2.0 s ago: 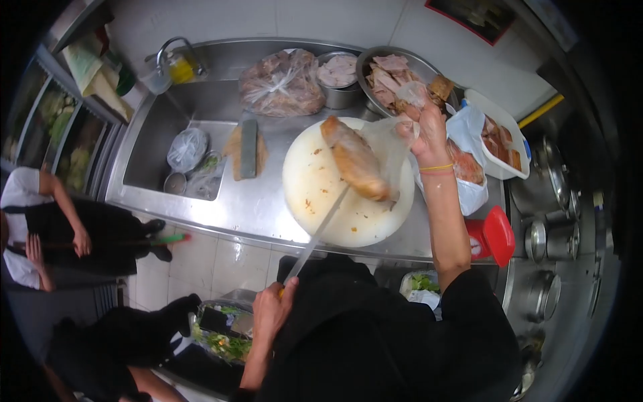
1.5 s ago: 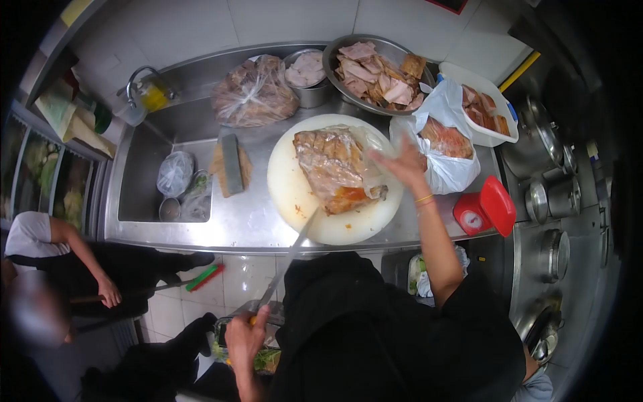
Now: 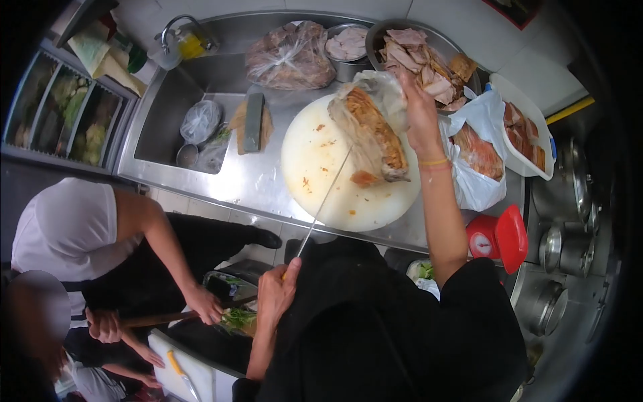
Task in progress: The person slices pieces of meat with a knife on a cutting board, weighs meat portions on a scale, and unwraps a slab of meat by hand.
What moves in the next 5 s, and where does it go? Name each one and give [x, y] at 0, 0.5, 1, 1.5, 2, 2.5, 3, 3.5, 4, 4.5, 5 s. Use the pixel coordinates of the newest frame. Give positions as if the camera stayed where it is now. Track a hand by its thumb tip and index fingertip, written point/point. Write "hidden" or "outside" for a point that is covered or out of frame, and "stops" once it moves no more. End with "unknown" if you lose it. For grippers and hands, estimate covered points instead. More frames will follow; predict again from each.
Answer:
long knife with yellow handle: [316, 218] [314, 203] [311, 208] [294, 203] [302, 201] [302, 199] [297, 187] [302, 189] [316, 212] [331, 220] [359, 229]
slab of smoked meat: [372, 136] [382, 139] [359, 146] [360, 147] [360, 147] [360, 147] [360, 147] [360, 147] [360, 147] [362, 151] [395, 177]
clear plastic wrap: [378, 100] [397, 126] [367, 135] [387, 127] [394, 135] [394, 135] [394, 135] [394, 135] [375, 130] [376, 136] [388, 111]
left hand: [298, 259]/[291, 276] [294, 248]/[286, 267] [296, 244]/[289, 265] [282, 251]/[281, 271] [288, 248]/[285, 265] [286, 244]/[284, 264] [281, 224]/[283, 241] [284, 233]/[288, 251] [296, 257]/[290, 272] [317, 266]/[312, 286] [348, 269]/[338, 294]
right hand: [398, 77]/[386, 81] [416, 126]/[405, 130] [382, 132]/[378, 146] [413, 136]/[426, 122] [343, 190]/[364, 183] [410, 166]/[409, 184] [457, 261]/[452, 266] [451, 235]/[459, 233] [386, 122]/[391, 131] [402, 118]/[392, 123] [398, 49]/[389, 52]

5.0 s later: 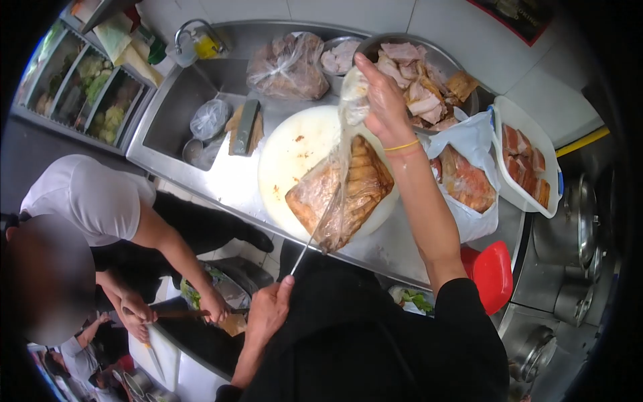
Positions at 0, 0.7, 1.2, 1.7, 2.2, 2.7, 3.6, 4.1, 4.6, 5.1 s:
long knife with yellow handle: [310, 241] [265, 209] [253, 232] [265, 263] [284, 268] [270, 261] [260, 262] [244, 249] [247, 247] [243, 241]
clear plastic wrap: [350, 126] [319, 179] [301, 194] [334, 209] [399, 241] [473, 334] hidden hidden hidden hidden
left hand: [289, 277]/[282, 299] [244, 252]/[249, 272] [231, 257]/[228, 274] [233, 301]/[242, 316] [260, 305]/[262, 318] [243, 293]/[241, 308] [231, 296]/[230, 310] [225, 286]/[231, 299] [226, 282]/[229, 299] [222, 275]/[226, 293]
right hand: [356, 60]/[349, 63] [323, 162]/[339, 145] [292, 201]/[291, 192] [329, 218]/[324, 203] [421, 242]/[431, 210] [473, 345]/[490, 342] [388, 275]/[404, 261] [348, 240]/[342, 220] [320, 232]/[329, 230] [394, 268]/[380, 279]

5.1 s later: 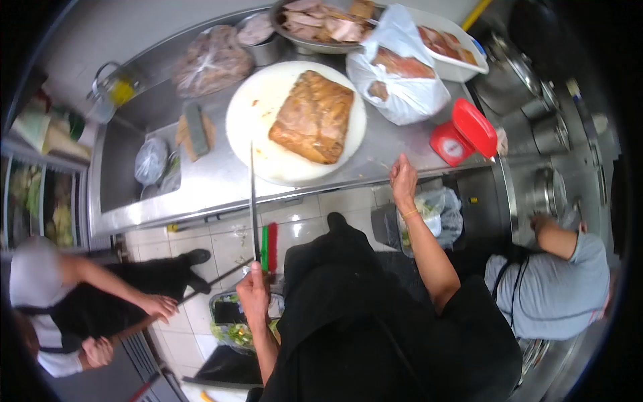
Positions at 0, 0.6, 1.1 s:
long knife with yellow handle: [253, 216] [250, 192] [259, 204]
slab of smoked meat: [312, 117] [312, 117] [296, 111]
left hand: [253, 263]/[266, 283] [247, 237]/[259, 257] [270, 248]/[289, 269]
right hand: [399, 153]/[393, 174] [422, 180]/[432, 163] [303, 147]/[289, 126]

